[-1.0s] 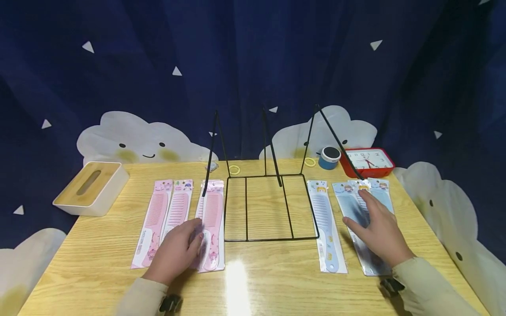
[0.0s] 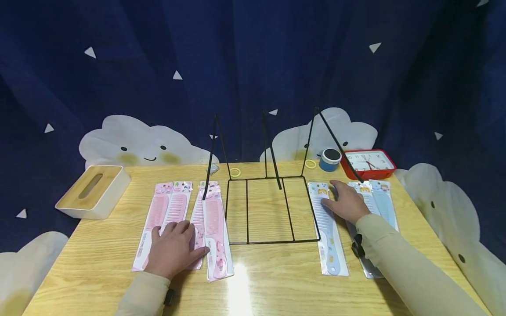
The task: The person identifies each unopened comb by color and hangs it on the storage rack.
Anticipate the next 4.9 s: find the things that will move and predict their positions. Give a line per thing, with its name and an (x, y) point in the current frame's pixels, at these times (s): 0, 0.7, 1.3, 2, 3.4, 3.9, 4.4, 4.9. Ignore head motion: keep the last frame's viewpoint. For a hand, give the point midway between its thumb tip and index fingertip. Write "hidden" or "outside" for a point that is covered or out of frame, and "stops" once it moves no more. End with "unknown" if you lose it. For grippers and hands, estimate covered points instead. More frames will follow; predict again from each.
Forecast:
packaged pale blue comb with orange cartoon print: (327, 227) (327, 229) (332, 229) (320, 229) (282, 230) (279, 223) (275, 206) (270, 190)
packaged pink fine-tooth comb: (215, 231) (198, 219) stops
left hand: (202, 239) (191, 235) (220, 229) (233, 231) stops
right hand: (329, 190) (330, 191) (336, 185) (326, 179) (290, 193) (286, 185) (283, 169) (279, 152)

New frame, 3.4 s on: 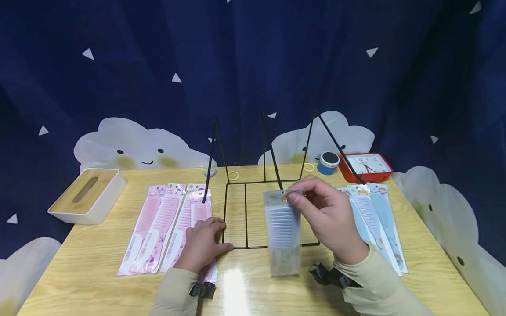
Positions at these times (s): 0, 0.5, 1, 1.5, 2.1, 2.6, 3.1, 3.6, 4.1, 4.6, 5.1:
packaged pale blue comb with orange cartoon print: (283, 233) (280, 226) (275, 209) (270, 193) (268, 176) (266, 165) (263, 158) stops
right hand: (291, 195) (287, 187) (283, 171) (279, 154) (275, 137) (272, 126) (276, 127) (289, 143) (315, 158) (341, 171) (346, 188)

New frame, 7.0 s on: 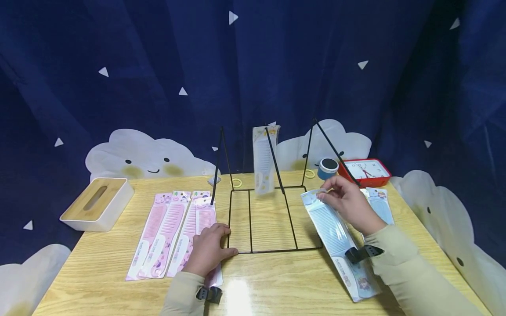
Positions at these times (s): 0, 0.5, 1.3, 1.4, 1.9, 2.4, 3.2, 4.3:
packaged blue fine-tooth comb: (338, 243) (321, 248) (303, 245) (303, 245) (283, 222) (274, 201) (266, 174) (266, 171)
right hand: (322, 193) (310, 195) (298, 193) (297, 191) (291, 178) (285, 161) (279, 141) (307, 158)

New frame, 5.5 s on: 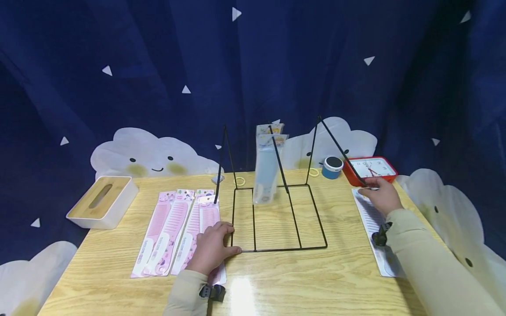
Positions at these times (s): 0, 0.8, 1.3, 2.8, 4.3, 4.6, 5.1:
packaged pale blue wide-tooth comb: (375, 229) (376, 234) (373, 234) (314, 253) (276, 208) (277, 197) (274, 185)
right hand: (364, 186) (370, 192) (364, 184) (308, 201) (287, 169) (285, 157) (285, 153)

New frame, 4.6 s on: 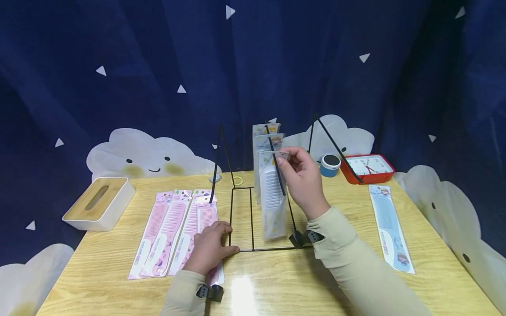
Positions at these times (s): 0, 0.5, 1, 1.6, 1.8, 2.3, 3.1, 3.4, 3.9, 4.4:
packaged pale blue wide-tooth comb: (274, 196) (270, 183) (269, 177) stops
packaged blue fine-tooth comb: (391, 228) (391, 228) (391, 228) (391, 228) (391, 228) (391, 228) (377, 226) (372, 227) (356, 230) (326, 232)
right hand: (281, 156) (281, 151) (297, 158) (343, 170) (352, 172) (375, 180) (377, 186) (364, 184) (348, 177) (334, 178)

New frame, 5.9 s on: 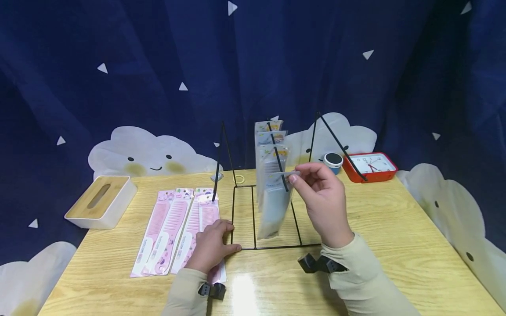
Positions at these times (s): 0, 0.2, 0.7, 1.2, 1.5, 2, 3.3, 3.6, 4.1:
packaged blue fine-tooth comb: (274, 205) (276, 204) (272, 192) stops
packaged pink fine-tooth comb: (209, 216) (209, 216) (209, 216) (209, 216) (209, 216) (209, 216) (209, 216) (210, 239) (216, 240)
left hand: (239, 237) (240, 238) (240, 238) (240, 238) (239, 237) (240, 238) (221, 218) (207, 202) (208, 204)
right hand: (295, 174) (294, 169) (292, 161) (294, 186) (298, 200) (309, 212) (314, 226) stops

